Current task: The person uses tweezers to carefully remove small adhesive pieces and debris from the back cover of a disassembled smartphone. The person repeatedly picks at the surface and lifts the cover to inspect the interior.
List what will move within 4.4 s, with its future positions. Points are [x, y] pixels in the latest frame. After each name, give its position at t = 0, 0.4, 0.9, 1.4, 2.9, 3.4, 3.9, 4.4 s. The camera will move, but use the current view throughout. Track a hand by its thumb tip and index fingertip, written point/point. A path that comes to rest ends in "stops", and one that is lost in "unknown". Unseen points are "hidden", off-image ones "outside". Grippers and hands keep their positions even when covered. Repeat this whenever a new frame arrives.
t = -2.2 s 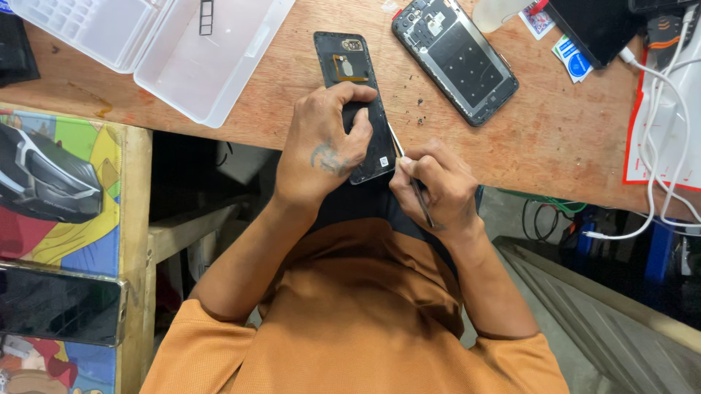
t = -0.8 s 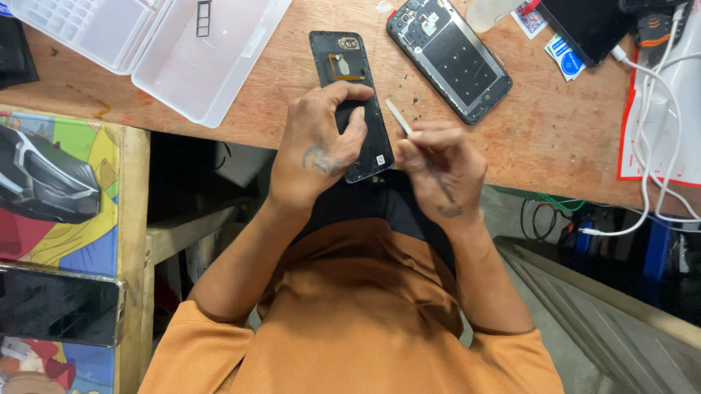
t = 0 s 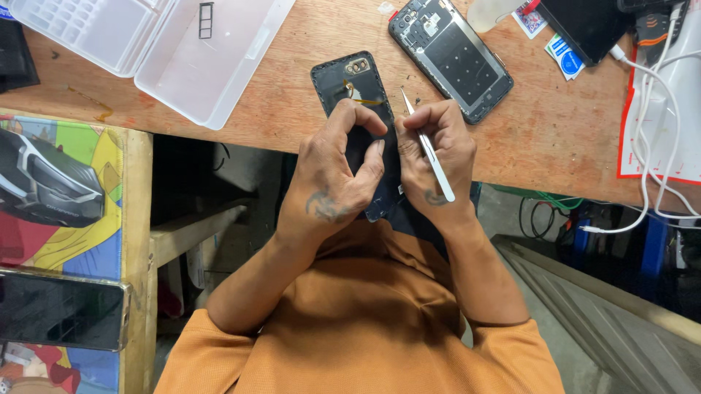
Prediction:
black phone back cover: [357, 134] [358, 129] [368, 136] [373, 140] [368, 139] [376, 137] [361, 125] [379, 112]
metal tweezers: [428, 148] [439, 143] [441, 156] [447, 144] [441, 162] [427, 161] [447, 161] [483, 170]
left hand: [375, 149]/[373, 132] [373, 136]/[366, 127] [386, 137]/[388, 129] [394, 149]/[396, 136] [377, 144]/[374, 135] [380, 143]/[378, 120] [370, 121]/[371, 122] [382, 108]/[387, 129]
right hand: [397, 123]/[411, 125] [402, 142]/[425, 120] [399, 136]/[400, 120] [405, 118]/[408, 136] [401, 139]/[398, 130] [402, 141]/[410, 138] [404, 139]/[412, 129] [438, 140]/[426, 129]

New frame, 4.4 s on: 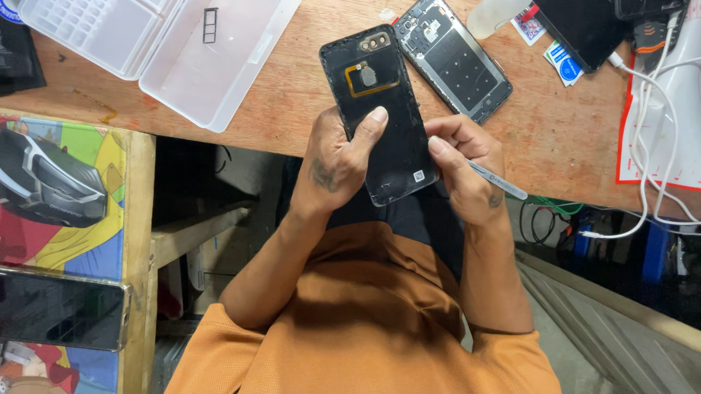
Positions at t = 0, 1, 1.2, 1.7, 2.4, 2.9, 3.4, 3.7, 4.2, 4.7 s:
black phone back cover: [379, 115] [364, 118] [392, 101] [378, 101] [346, 91] [367, 107] [361, 123] stops
metal tweezers: [482, 173] [454, 158] [457, 157] [433, 163] [414, 202] [438, 178] [405, 187] [402, 184] [399, 186] [399, 175]
left hand: [382, 111]/[387, 132] [373, 117]/[375, 135] [424, 168]/[406, 113] [398, 149]/[387, 117] [367, 135]/[344, 108] [374, 148]/[352, 76] [375, 164]/[368, 144] [372, 167]/[364, 153] stops
right hand: [438, 143]/[425, 132] [415, 144]/[423, 135] [415, 134]/[427, 129] [402, 142]/[406, 127] [385, 183]/[388, 149] [410, 163]/[416, 149] [397, 181]/[406, 181] [395, 177]/[404, 179] [391, 175]/[400, 179] [393, 169]/[402, 172]

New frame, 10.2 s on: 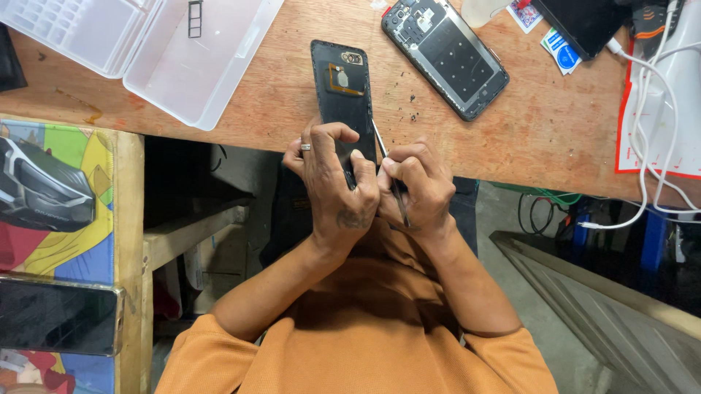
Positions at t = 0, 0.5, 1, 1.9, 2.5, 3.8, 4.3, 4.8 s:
metal tweezers: [391, 173] [390, 171] [390, 168] [384, 151] [387, 158] [390, 166] [412, 156] [401, 174]
right hand: [383, 161]/[392, 166] [384, 160]/[394, 164] [383, 156]/[392, 158] [374, 147]/[386, 144] [378, 149]/[388, 149] [383, 154]/[393, 158] [400, 145]/[407, 135] [391, 161]/[402, 165]

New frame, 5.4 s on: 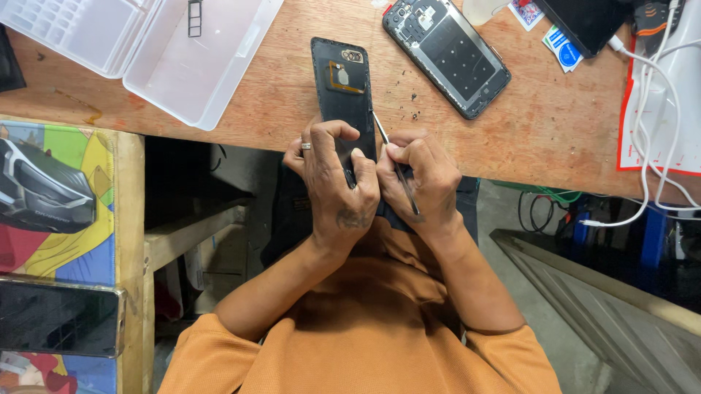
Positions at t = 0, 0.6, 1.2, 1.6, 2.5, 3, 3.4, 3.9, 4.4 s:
black phone back cover: [345, 113] [343, 113] [343, 113] [343, 114] [344, 105] [383, 108] [366, 110] [370, 107] [515, 80]
metal tweezers: [395, 162] [396, 163] [391, 138] [392, 142] [435, 148] [441, 151] [467, 148] [437, 153] [549, 155]
left hand: [360, 155]/[350, 134] [357, 154]/[349, 133] [359, 154]/[351, 132] [359, 153]/[350, 131] [357, 139]/[352, 124] [379, 135]/[380, 140] [346, 130]/[353, 143] [376, 160]/[368, 151] [395, 107]/[361, 54]
right hand: [384, 147]/[399, 151] [384, 149]/[396, 151] [379, 123]/[392, 123] [380, 127]/[392, 127] [417, 134]/[429, 132] [429, 148]/[436, 139] [466, 142]/[462, 136] [388, 159]/[418, 139] [509, 128]/[538, 137]

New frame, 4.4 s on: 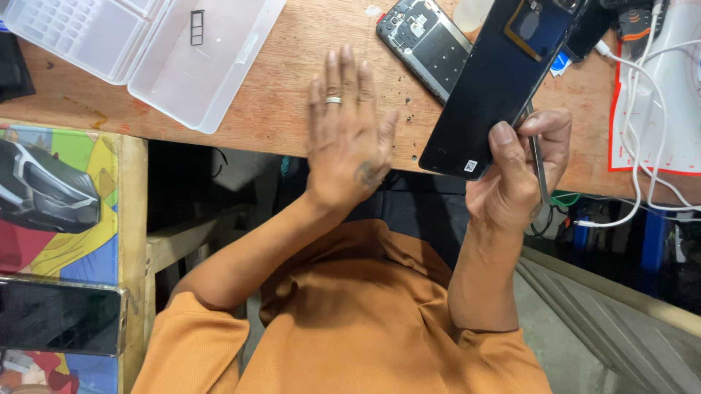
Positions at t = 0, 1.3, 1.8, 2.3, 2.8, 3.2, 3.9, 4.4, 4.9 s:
black phone back cover: [502, 82] [549, 90] [554, 96] [364, 101] [346, 128] [365, 147] [344, 147] [343, 138] [350, 144]
metal tweezers: [537, 153] [576, 172] [578, 178] [430, 137] [429, 102] [427, 102] [391, 164] [391, 161] [397, 139]
left hand: [388, 110]/[355, 60] [442, 154]/[427, 100] [459, 236]/[496, 209] [386, 152]/[342, 105] [366, 176]/[359, 140] [380, 201]/[355, 160] [373, 193]/[379, 174] [346, 79]/[344, 51] [343, 86]/[350, 76]
right hand: [498, 128]/[526, 136] [547, 141]/[575, 143] [545, 145]/[574, 144] [393, 140]/[413, 127] [397, 101]/[414, 92] [395, 105]/[418, 90] [370, 162]/[371, 141] [373, 162]/[374, 129] [378, 128]/[390, 122]

